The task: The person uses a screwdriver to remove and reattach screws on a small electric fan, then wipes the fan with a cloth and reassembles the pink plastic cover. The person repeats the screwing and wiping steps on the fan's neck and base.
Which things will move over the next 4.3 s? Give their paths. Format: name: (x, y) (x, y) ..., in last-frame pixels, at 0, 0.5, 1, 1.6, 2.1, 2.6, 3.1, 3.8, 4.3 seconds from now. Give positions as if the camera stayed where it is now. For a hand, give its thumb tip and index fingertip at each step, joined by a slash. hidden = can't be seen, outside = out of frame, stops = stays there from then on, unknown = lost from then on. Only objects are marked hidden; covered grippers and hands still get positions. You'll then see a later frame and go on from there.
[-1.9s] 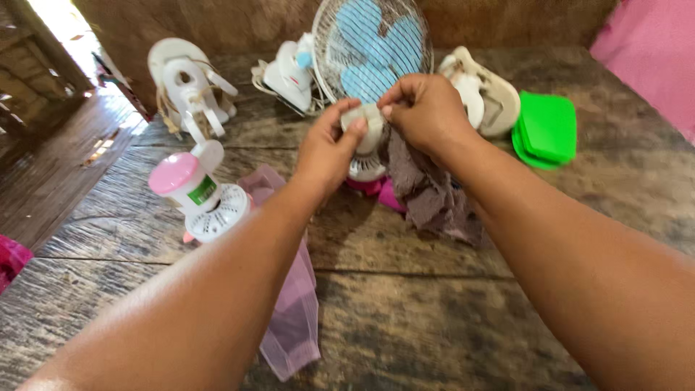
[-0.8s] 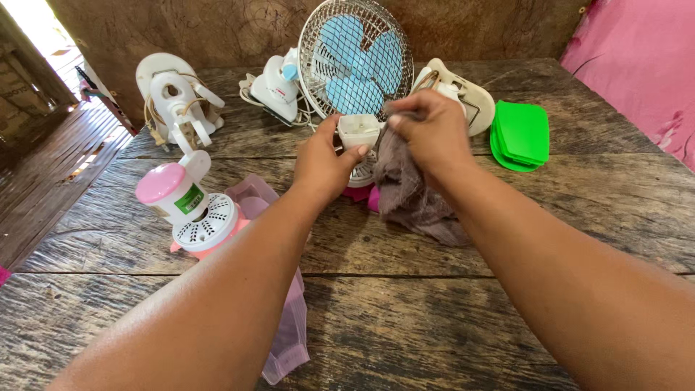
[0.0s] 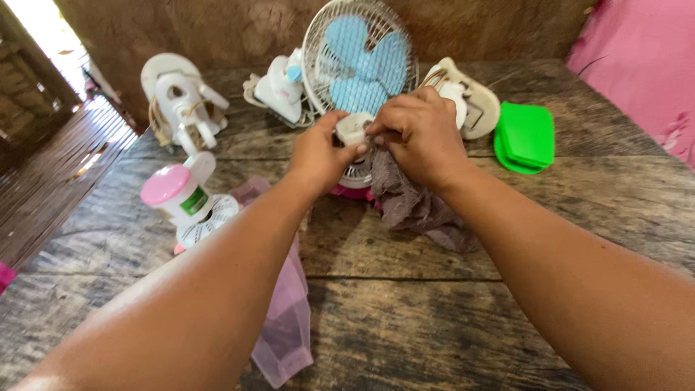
gray-brown cloth: (415, 204) (419, 202) (422, 200) (388, 208) (396, 203) (387, 201) (383, 204) (390, 206) (391, 209)
white and magenta fan motor head: (355, 161) (361, 159) (361, 157) (367, 136) (369, 126) (369, 132) (365, 128) (367, 130) (371, 131)
left hand: (365, 147)/(347, 114) (364, 151)/(352, 117) (358, 150)/(334, 114) (334, 136)/(335, 132) (349, 126)/(345, 132) (338, 118)/(338, 123) (343, 130)/(339, 135) (345, 135)/(341, 130) (358, 136)/(348, 129)
right hand: (378, 138)/(376, 131) (384, 127)/(383, 129) (397, 130)/(398, 118) (374, 130)/(368, 94) (370, 135)/(365, 115) (364, 136)/(360, 117) (364, 133)/(357, 114) (367, 133)/(363, 116) (371, 137)/(369, 117)

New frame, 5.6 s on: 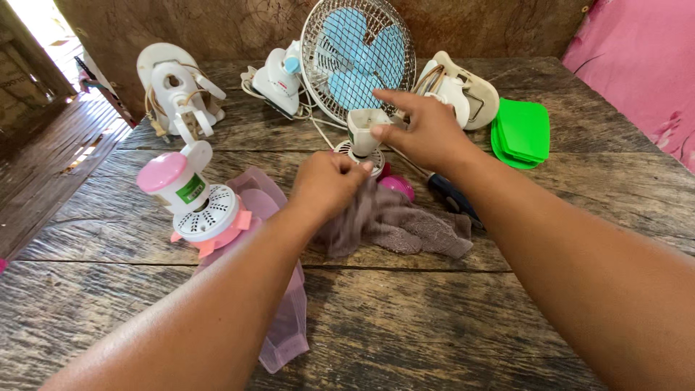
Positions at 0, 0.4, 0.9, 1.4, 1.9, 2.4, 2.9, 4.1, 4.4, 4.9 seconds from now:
gray-brown cloth: (389, 224) (362, 223) (354, 231) (484, 188) (488, 162) (521, 199) (446, 163) stops
magenta plastic cap: (397, 188) (397, 188) (397, 188) (397, 188) (397, 188) (397, 188) (396, 178) (369, 102) (364, 104) (370, 95)
left hand: (369, 169)/(357, 180) (347, 142)/(341, 145) (334, 129)/(327, 135) (364, 126)/(347, 100) (367, 131)/(348, 102) (349, 140)/(320, 106) (374, 148)/(350, 113) (370, 140)/(360, 116) (370, 140)/(357, 116) (366, 140)/(353, 116)
right hand: (376, 130)/(376, 94) (369, 187)/(373, 161) (376, 225)/(357, 195) (500, 163)/(494, 137) (495, 154)/(502, 124) (427, 171)/(430, 152) (390, 192)/(391, 169) (373, 117)/(372, 84) (367, 116)/(364, 84) (374, 83)/(366, 87)

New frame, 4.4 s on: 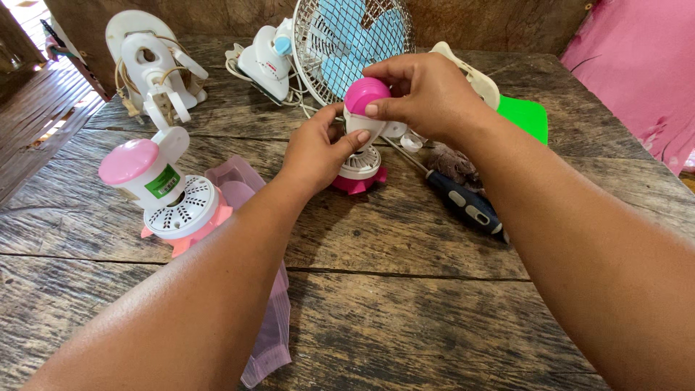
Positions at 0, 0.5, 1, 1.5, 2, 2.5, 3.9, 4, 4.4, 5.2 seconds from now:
magenta plastic cap: (366, 96) (372, 86) (372, 83) (368, 85) (363, 94) (361, 97) (367, 110) (365, 112) (358, 106) (351, 95)
left hand: (368, 135)/(355, 108) (364, 136)/(350, 108) (364, 133)/(351, 106) (365, 135)/(349, 108) (366, 134)/(349, 107) (367, 137)/(348, 108) (353, 85)/(356, 123) (350, 87)/(354, 127) (352, 110)/(357, 125) (366, 114)/(346, 126)
right hand: (368, 109)/(365, 73) (377, 73)/(367, 77) (380, 67)/(371, 77) (375, 86)/(367, 72) (367, 103)/(360, 75) (368, 109)/(363, 77) (361, 152)/(372, 88) (361, 153)/(372, 89) (413, 167)/(411, 85) (405, 144)/(408, 109)

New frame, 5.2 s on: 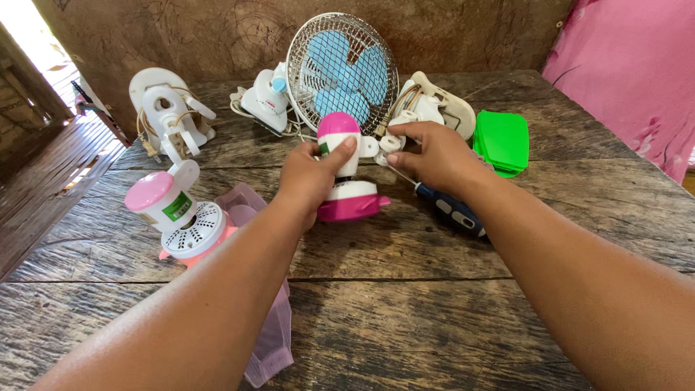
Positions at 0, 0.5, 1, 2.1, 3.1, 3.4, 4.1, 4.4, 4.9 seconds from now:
white and magenta fan motor head: (344, 176) (353, 160) (357, 179) (360, 191) (343, 180) (343, 178) (358, 180) (346, 187) (333, 188)
magenta plastic cap: (338, 125) (325, 118) (331, 137) (333, 150) (352, 161) (365, 169) (379, 177) (351, 155) (334, 138)
cream fan clip base with arm and cord: (433, 110) (433, 104) (427, 111) (429, 117) (460, 114) (460, 114) (461, 117) (442, 100) (431, 95)
left hand: (350, 140)/(337, 151) (340, 114)/(349, 141) (348, 135)/(342, 155) (350, 151)/(343, 155) (359, 190)/(345, 145) (367, 194)/(360, 150) (368, 192)/(368, 157) (369, 179)/(350, 147) (360, 156)/(326, 107)
right hand: (389, 162)/(390, 132) (387, 149)/(386, 121) (386, 161)/(372, 131) (376, 155)/(375, 143) (375, 174)/(373, 143) (391, 177)/(378, 148) (398, 173)/(387, 151) (378, 163)/(368, 138) (357, 161)/(346, 135)

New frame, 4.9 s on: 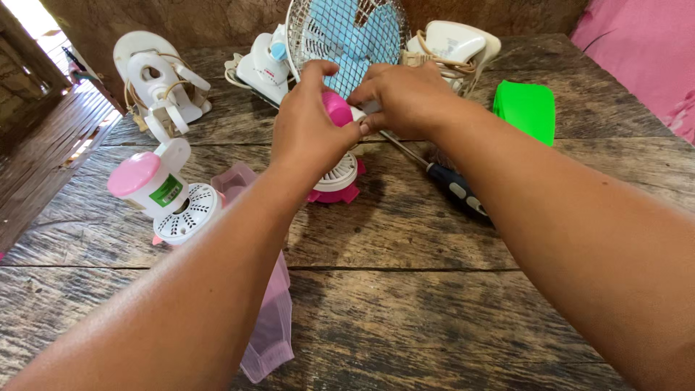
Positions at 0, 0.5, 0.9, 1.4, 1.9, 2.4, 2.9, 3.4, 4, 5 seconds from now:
cream fan clip base with arm and cord: (453, 56) (450, 58) (451, 57) (449, 59) (446, 66) (446, 71) (453, 70) stops
small metal bolt: (535, 188) (535, 188) (535, 188) (535, 188) (533, 187) (531, 187) (459, 159) (369, 124) (369, 122) (365, 126)
left hand: (367, 130)/(328, 73) (379, 129)/(336, 68) (366, 127)/(334, 74) (353, 125)/(332, 81) (354, 123)/(331, 80) (351, 123)/(332, 78) (353, 121)/(332, 79) (357, 123)/(330, 81) (359, 123)/(332, 86) (354, 127)/(332, 96)
right hand: (363, 136)/(351, 106) (363, 135)/(350, 105) (368, 132)/(355, 98) (411, 127)/(406, 112) (517, 156)/(513, 137) (541, 189)/(539, 183) (438, 123)/(444, 117) (373, 125)/(379, 121) (372, 123)/(377, 122) (370, 133)/(374, 130)

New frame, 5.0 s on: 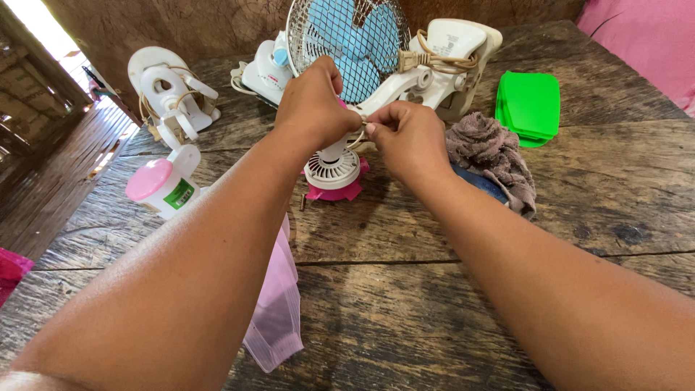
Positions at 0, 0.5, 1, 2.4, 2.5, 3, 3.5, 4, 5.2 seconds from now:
cream fan clip base with arm and cord: (451, 63) (447, 64) (457, 64) (461, 63) (461, 63) (460, 62) (460, 60) stops
small metal bolt: (364, 124) (364, 123) hidden hidden hidden hidden (382, 125) hidden hidden
left hand: (353, 125)/(331, 97) (352, 123)/(334, 97) (358, 120)/(336, 89) (362, 121)/(340, 92) (366, 120)/(339, 92) (360, 122)/(340, 92) (361, 119)/(341, 89) (366, 127)/(343, 94) (367, 126)/(361, 85)
right hand: (370, 130)/(374, 127) (368, 127)/(373, 136) (373, 121)/(368, 138) (375, 122)/(368, 138) (375, 120)/(371, 136) (379, 130)/(384, 124) (380, 134)/(385, 118) (382, 129)/(386, 127) (386, 131)/(383, 128)

